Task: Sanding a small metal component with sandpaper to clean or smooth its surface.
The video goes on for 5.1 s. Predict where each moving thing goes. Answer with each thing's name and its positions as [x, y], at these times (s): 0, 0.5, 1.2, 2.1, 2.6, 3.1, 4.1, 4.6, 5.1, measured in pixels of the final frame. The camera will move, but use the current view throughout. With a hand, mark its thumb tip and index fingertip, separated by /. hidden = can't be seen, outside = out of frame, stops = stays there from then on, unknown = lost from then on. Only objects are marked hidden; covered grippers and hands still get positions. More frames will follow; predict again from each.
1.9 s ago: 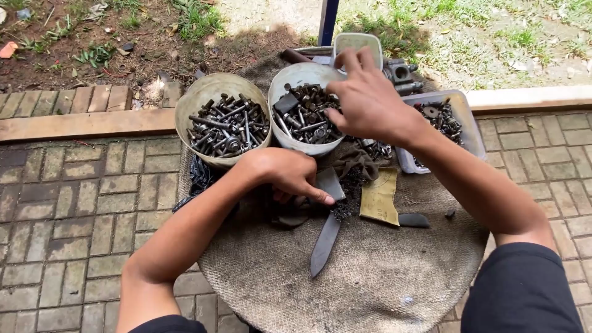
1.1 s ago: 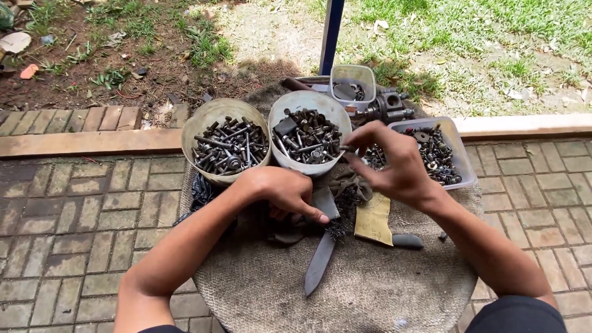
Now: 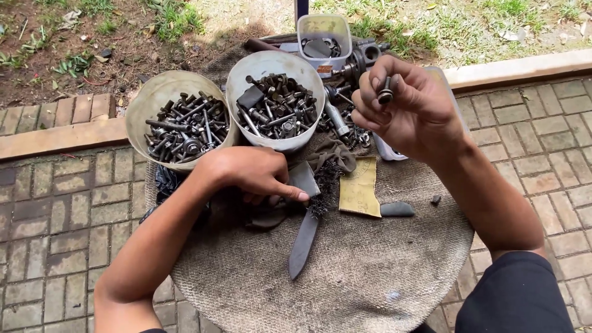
small cylindrical metal component: [386, 93] [371, 103] [366, 108] [325, 171] [323, 173] [324, 177] hidden hidden hidden
folded gray sandpaper: [303, 180] [303, 180] [301, 181] [299, 181] [299, 182] [299, 181] [300, 185] [301, 186] [302, 159]
left hand: [307, 201]/[263, 206] [307, 201]/[263, 203] [305, 200]/[262, 204] [303, 201]/[260, 205] [303, 201]/[259, 205] [304, 201]/[261, 207] [311, 215]/[262, 206] [292, 218]/[287, 177] [297, 160]/[283, 157]
right hand: [394, 87]/[379, 92] [378, 104]/[367, 96] [372, 110]/[363, 101] [326, 180]/[324, 168] [323, 181]/[325, 167] [324, 179]/[328, 170] [323, 205]/[327, 197] [324, 198]/[330, 191] [323, 155]/[331, 152]

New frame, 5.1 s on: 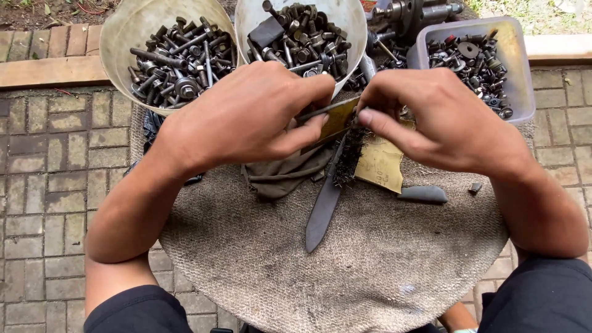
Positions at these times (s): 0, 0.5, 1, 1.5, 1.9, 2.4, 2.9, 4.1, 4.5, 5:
folded gray sandpaper: [330, 118] [341, 152] [351, 152] [351, 153] [350, 152] [343, 151] [350, 153] [343, 152] stops
left hand: [325, 119]/[306, 113] [333, 193]/[330, 153] [340, 166]/[353, 131] [353, 159]/[318, 152] [345, 150]/[320, 154] [345, 149]/[319, 152] [343, 151]/[319, 154] [345, 151]/[327, 156] [345, 150]/[322, 155] [344, 151]/[318, 155]
right hand: [358, 117]/[367, 114] [397, 87]/[406, 90] [372, 123]/[382, 118] [366, 150]/[366, 143] [364, 148]/[374, 141] [357, 162]/[364, 156] [358, 149]/[370, 140] [356, 161]/[366, 151] [359, 148]/[370, 138] [357, 158]/[366, 147]

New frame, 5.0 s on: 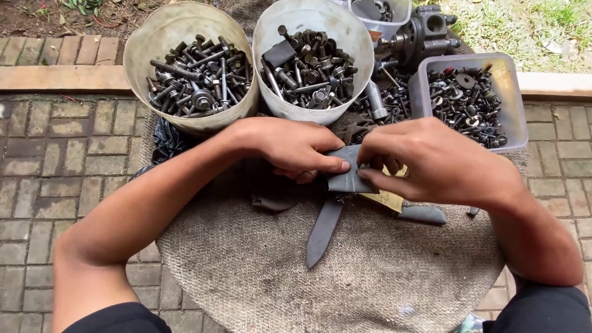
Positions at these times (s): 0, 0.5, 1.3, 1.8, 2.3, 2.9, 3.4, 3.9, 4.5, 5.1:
small cylindrical metal component: [362, 167] [366, 163] [364, 169] [369, 155] stops
right hand: [362, 176]/[371, 166] [365, 173]/[374, 165] [364, 177]/[374, 167] [366, 164]/[375, 155] [366, 164]/[377, 154] [362, 170]/[374, 161] stops

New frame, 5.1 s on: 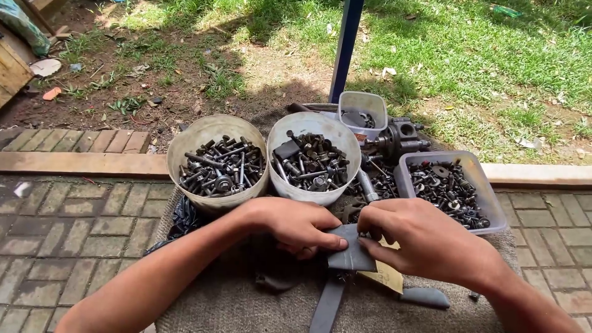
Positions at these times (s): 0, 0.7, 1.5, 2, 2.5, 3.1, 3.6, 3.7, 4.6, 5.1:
small cylindrical metal component: [363, 236] [360, 245] [364, 232] [359, 245] [358, 246] [356, 247] [364, 216] [359, 233] [357, 244] [359, 227]
right hand: [361, 243]/[369, 235] [358, 254]/[369, 245] [361, 241]/[369, 231] [357, 257]/[366, 247] [355, 255]/[364, 246] [356, 255]/[364, 249] [364, 222]/[374, 219] [357, 241]/[364, 236] [354, 252]/[363, 247] [356, 237]/[364, 228]

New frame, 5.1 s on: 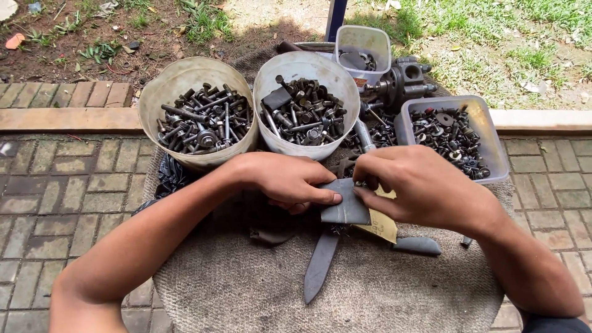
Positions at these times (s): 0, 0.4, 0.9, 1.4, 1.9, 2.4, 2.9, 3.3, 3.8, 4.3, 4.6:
small cylindrical metal component: [359, 184] [356, 202] [365, 167] [387, 150] [383, 160] [361, 180] [368, 154] [376, 170] [368, 166] [368, 158] [365, 151]
folded gray sandpaper: [345, 203] [341, 202] [347, 201] [349, 199] [350, 201] [347, 202] [343, 215] [343, 215] [336, 215] [339, 209] [365, 178]
left hand: [341, 201]/[316, 202] [342, 200]/[317, 201] [341, 201]/[319, 202] [343, 197]/[321, 196] [349, 192]/[317, 196] [339, 200]/[316, 195] [362, 191]/[357, 154] [373, 179]/[372, 167] [364, 172]/[362, 159] [365, 162]/[365, 151] [363, 158]/[362, 145]
right hand: [356, 194]/[365, 185] [352, 211]/[363, 205] [368, 176]/[368, 168] [394, 140]/[381, 155] [385, 150]/[375, 161] [362, 184]/[363, 180] [373, 156]/[366, 148] [377, 158]/[359, 159] [335, 201]/[328, 165] [336, 210]/[330, 176] [353, 191]/[347, 173]

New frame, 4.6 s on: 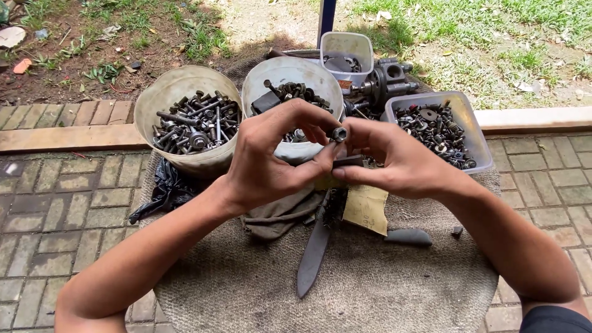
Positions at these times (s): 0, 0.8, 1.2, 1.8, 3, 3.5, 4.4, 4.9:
small cylindrical metal component: [339, 134] [339, 132] [337, 123] [333, 118] [340, 125] [342, 134] stops
folded gray sandpaper: [345, 165] [375, 122] [378, 118] [368, 124] [371, 120] [365, 138] [361, 134] [361, 131]
left hand: [338, 141]/[334, 128] [335, 139]/[334, 124] [332, 133]/[334, 116] [334, 129]/[331, 114] [336, 137]/[338, 118] [336, 140]/[339, 128] stops
right hand: [334, 176]/[328, 160] [368, 135]/[368, 115] [375, 123]/[381, 106] [359, 136]/[365, 119] [361, 149]/[371, 127] [362, 159]/[359, 151] [354, 151]/[353, 146] [355, 149]/[356, 142]

